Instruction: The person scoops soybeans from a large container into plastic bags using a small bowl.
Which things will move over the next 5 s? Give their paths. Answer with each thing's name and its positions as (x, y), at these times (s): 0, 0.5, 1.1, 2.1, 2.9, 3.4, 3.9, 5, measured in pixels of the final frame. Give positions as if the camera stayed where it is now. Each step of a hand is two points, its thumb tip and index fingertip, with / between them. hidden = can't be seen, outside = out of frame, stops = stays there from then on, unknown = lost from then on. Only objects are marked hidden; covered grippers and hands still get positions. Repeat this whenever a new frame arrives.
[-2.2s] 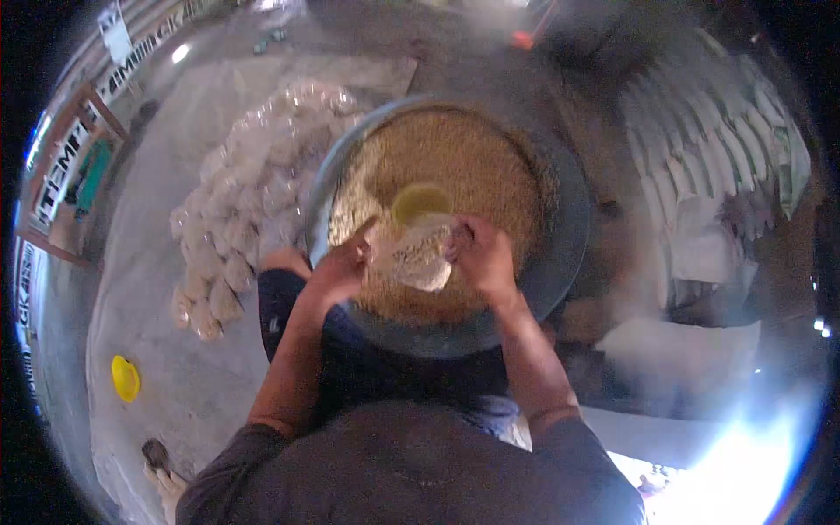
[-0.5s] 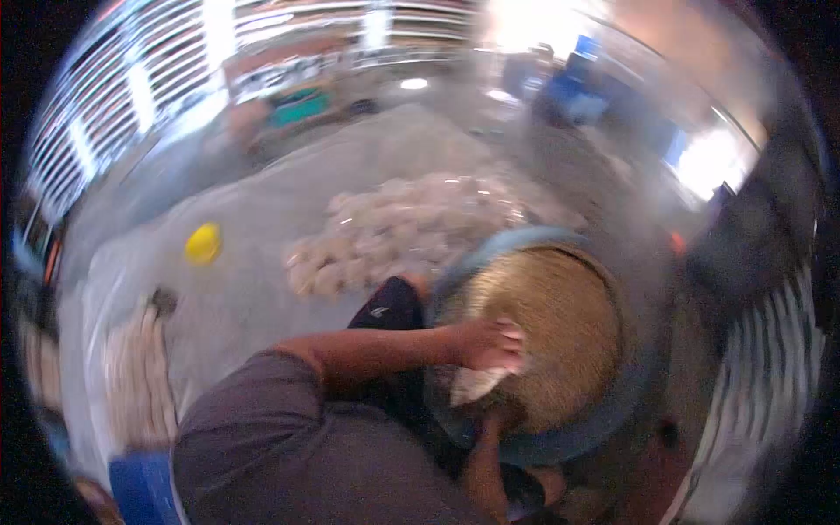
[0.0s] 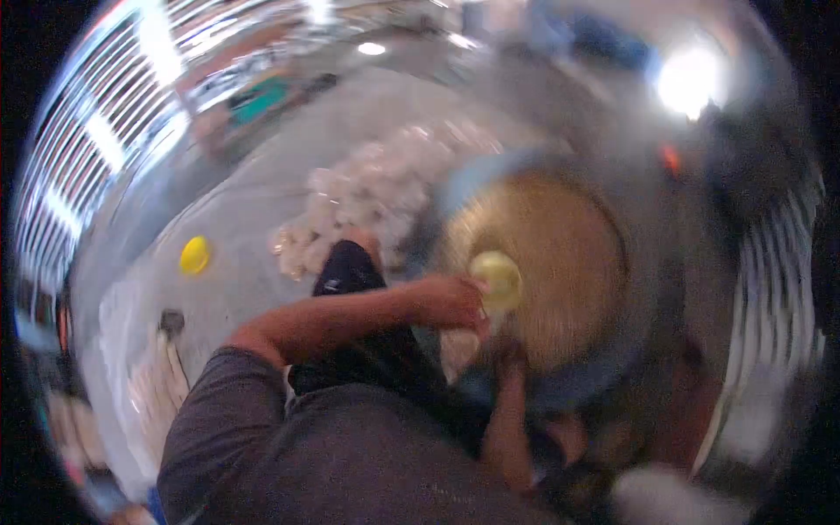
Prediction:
clear plastic bag of soybeans: (462, 344) (447, 341) (528, 329) (269, 265) stops
left hand: (464, 326)/(473, 322) (468, 327)/(477, 321) (464, 310)/(488, 262) (314, 244)/(316, 244) (433, 333)/(434, 296) (452, 371)/(461, 356) (558, 513)/(593, 519) (400, 348)/(414, 328)
right hand: (505, 342)/(508, 343) (484, 320)/(485, 312) (484, 295)/(472, 287) (520, 231)/(505, 217) (498, 355)/(519, 335) (513, 470)/(512, 473) (495, 467)/(487, 470) (512, 481)/(509, 481)

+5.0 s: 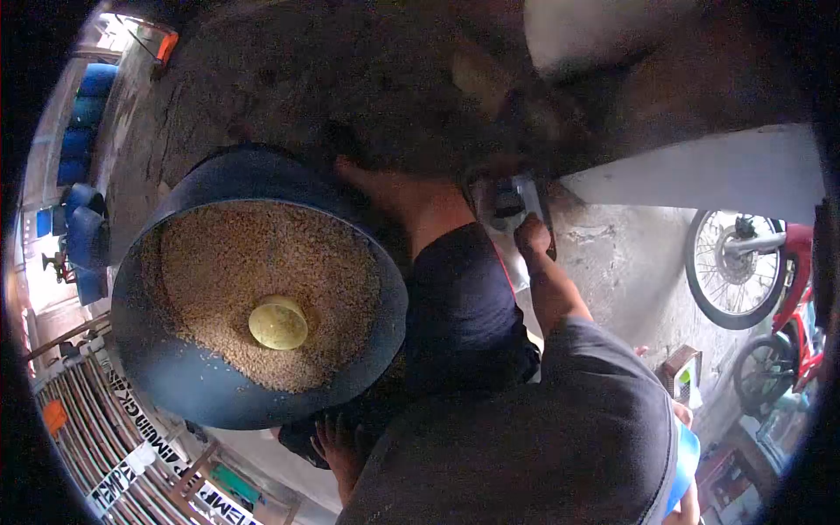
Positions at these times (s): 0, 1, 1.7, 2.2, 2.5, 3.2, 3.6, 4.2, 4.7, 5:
stack of empty plastic bags: (512, 223) (318, 459) (266, 456) (279, 464) (255, 460) (297, 446) (302, 452) (299, 465) stops
clear plastic bag: hidden hidden hidden hidden hidden hidden hidden hidden (273, 444) (310, 451)
left hand: (361, 429)/(340, 416) (246, 447)/(265, 424) (267, 477)/(265, 473) (282, 490)/(276, 486) (262, 483)/(259, 479) (288, 469)/(280, 461) (299, 481)/(286, 477) (293, 471)/(272, 469) (258, 472)/(259, 436) (286, 467)/(282, 434)
right hand: (527, 224)/(528, 224) (314, 468)/(286, 481) (336, 382)/(308, 356) (313, 393)/(285, 352) unknown

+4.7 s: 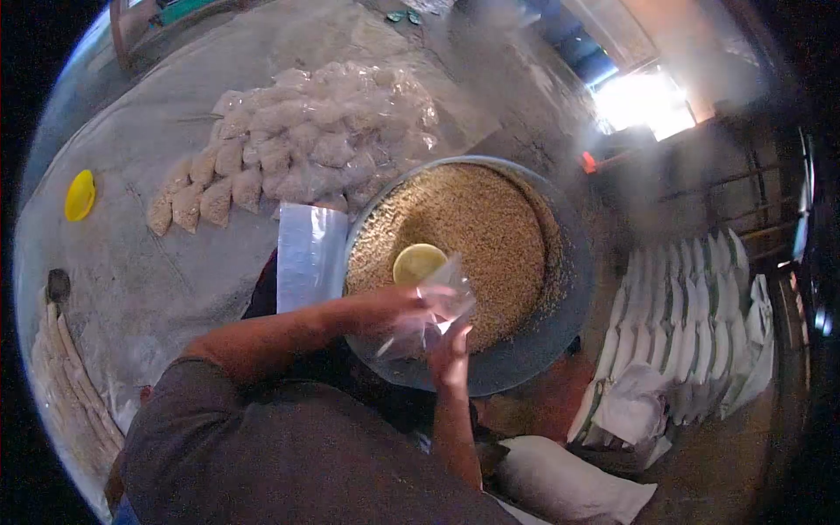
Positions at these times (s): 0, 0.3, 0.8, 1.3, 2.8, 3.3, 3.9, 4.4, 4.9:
small pale yellow scoop bowl: (420, 266) (420, 266) (420, 266) (472, 229) (426, 327) (436, 339) (433, 348) (473, 329) (458, 354)
clear plastic bag: (430, 310) (422, 355) (396, 341) (384, 308) (386, 305) (388, 290) (398, 291) (410, 330) (382, 294)
left hand: (417, 280)/(438, 295) (421, 328)/(427, 316) (383, 332)/(369, 331) (381, 323)/(374, 325) (387, 278)/(385, 288) (395, 263)/(390, 268) (396, 279)/(401, 278) (448, 316)/(449, 314) (441, 311)/(442, 309)
right hand: (450, 326)/(446, 313) (449, 356)/(452, 349) (433, 295)/(448, 280) (468, 246)/(477, 214) (448, 344)/(444, 339) (452, 352)/(444, 342) (455, 358)/(444, 347) (511, 336)/(484, 305) (475, 326)/(459, 326)

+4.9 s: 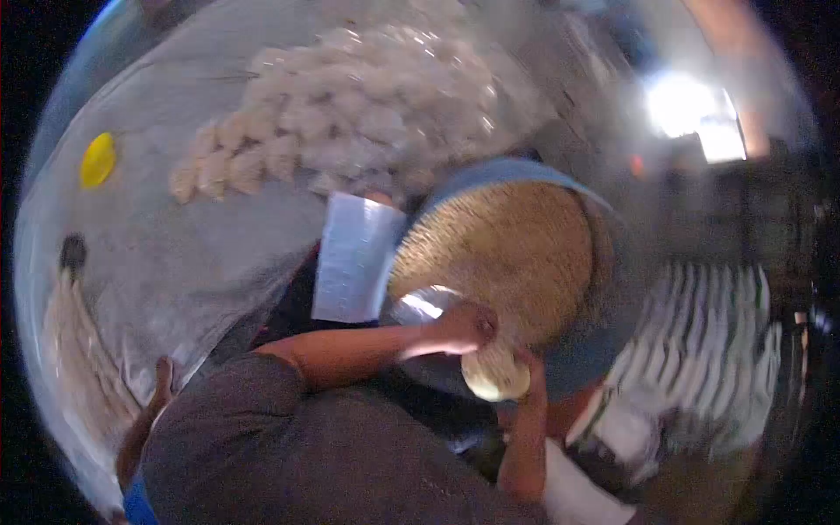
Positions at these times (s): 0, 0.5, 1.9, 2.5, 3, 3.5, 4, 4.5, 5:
small pale yellow scoop bowl: (496, 373) (493, 346) (483, 249) stops
stack of empty plastic bags: (357, 257) (357, 257) (357, 257) (357, 257) (357, 257) (357, 257) (368, 256) (373, 269) (369, 256)
clear plastic bag: (430, 307) (472, 304) (524, 332) (472, 338) (353, 262) (202, 203) stops
left hand: (491, 336)/(491, 331) (477, 315)/(477, 309) (565, 354)/(575, 343) (513, 369)/(524, 354) (305, 261)/(315, 228) (225, 175)/(222, 173) (358, 284)/(359, 251) (362, 275)/(363, 263) (413, 321)/(408, 298)
right hand: (519, 349)/(502, 344) (506, 311)/(504, 317) (557, 357)/(551, 329) (522, 357)/(500, 324) (521, 343)/(514, 319) (582, 379)/(573, 326) (371, 315)/(385, 282) (370, 338)/(381, 311) (466, 291)/(473, 282)

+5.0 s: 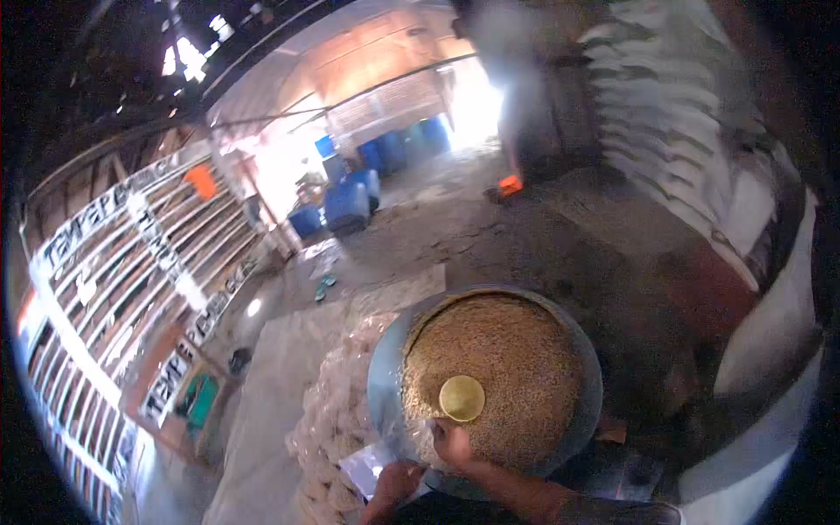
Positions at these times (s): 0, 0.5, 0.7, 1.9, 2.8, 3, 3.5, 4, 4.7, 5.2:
small pale yellow scoop bowl: (462, 398) (462, 398) (462, 398) (499, 423) (485, 433) (505, 451) (512, 433) (502, 427) (463, 386) (463, 386)
clear plastic bag: (417, 440) (461, 463) (471, 460) (470, 469) (451, 449) (448, 447) (441, 439) (461, 422) (500, 429) (488, 431)
left hand: (425, 474)/(418, 468) (399, 435)/(443, 457) (445, 458)/(444, 459) (448, 467)/(452, 468) (477, 433)/(481, 422) (468, 438)/(480, 430) (464, 434)/(470, 434) (469, 434)/(470, 429) (465, 435)/(467, 435) (468, 440)/(469, 442)
right hand: (429, 434)/(428, 427) (472, 439)/(475, 435) (455, 420)/(460, 414) (508, 420)/(511, 417) (507, 423)/(484, 422) (509, 432)/(496, 436) (492, 413)/(497, 419) (480, 415)/(491, 409) (529, 403)/(534, 393) (498, 414)/(501, 407)

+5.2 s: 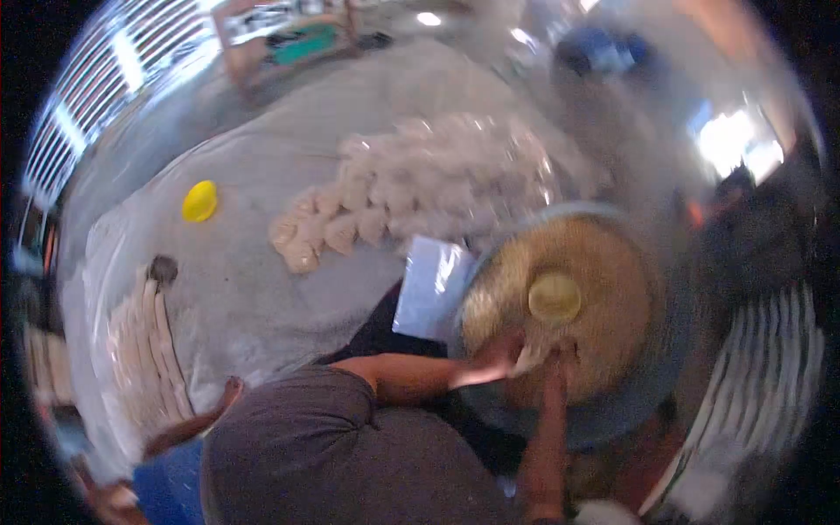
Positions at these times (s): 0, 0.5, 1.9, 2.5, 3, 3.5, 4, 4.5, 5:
stack of empty plastic bags: (432, 287) (432, 287) (432, 287) (432, 287) (432, 287) (432, 287) (423, 273) (428, 277) (455, 306)
clear plastic bag: (535, 353) (544, 326) (557, 306) (531, 333) (421, 256) (314, 163) (311, 177) stops
left hand: (522, 344)/(517, 344) (510, 324)/(520, 300) (603, 304)/(608, 313) (573, 333)/(581, 313) (393, 240)/(390, 236) (319, 177)/(318, 176) (409, 273)/(407, 263) (463, 315)/(480, 291) (507, 276)/(524, 321)
right hand: (554, 350)/(560, 347) (593, 330)/(591, 328) (615, 359)/(632, 331) (584, 343)/(554, 315) (557, 351)/(583, 330) (578, 350)/(584, 337) (569, 318)/(560, 293) (451, 332)/(446, 316) (547, 351)/(538, 347)

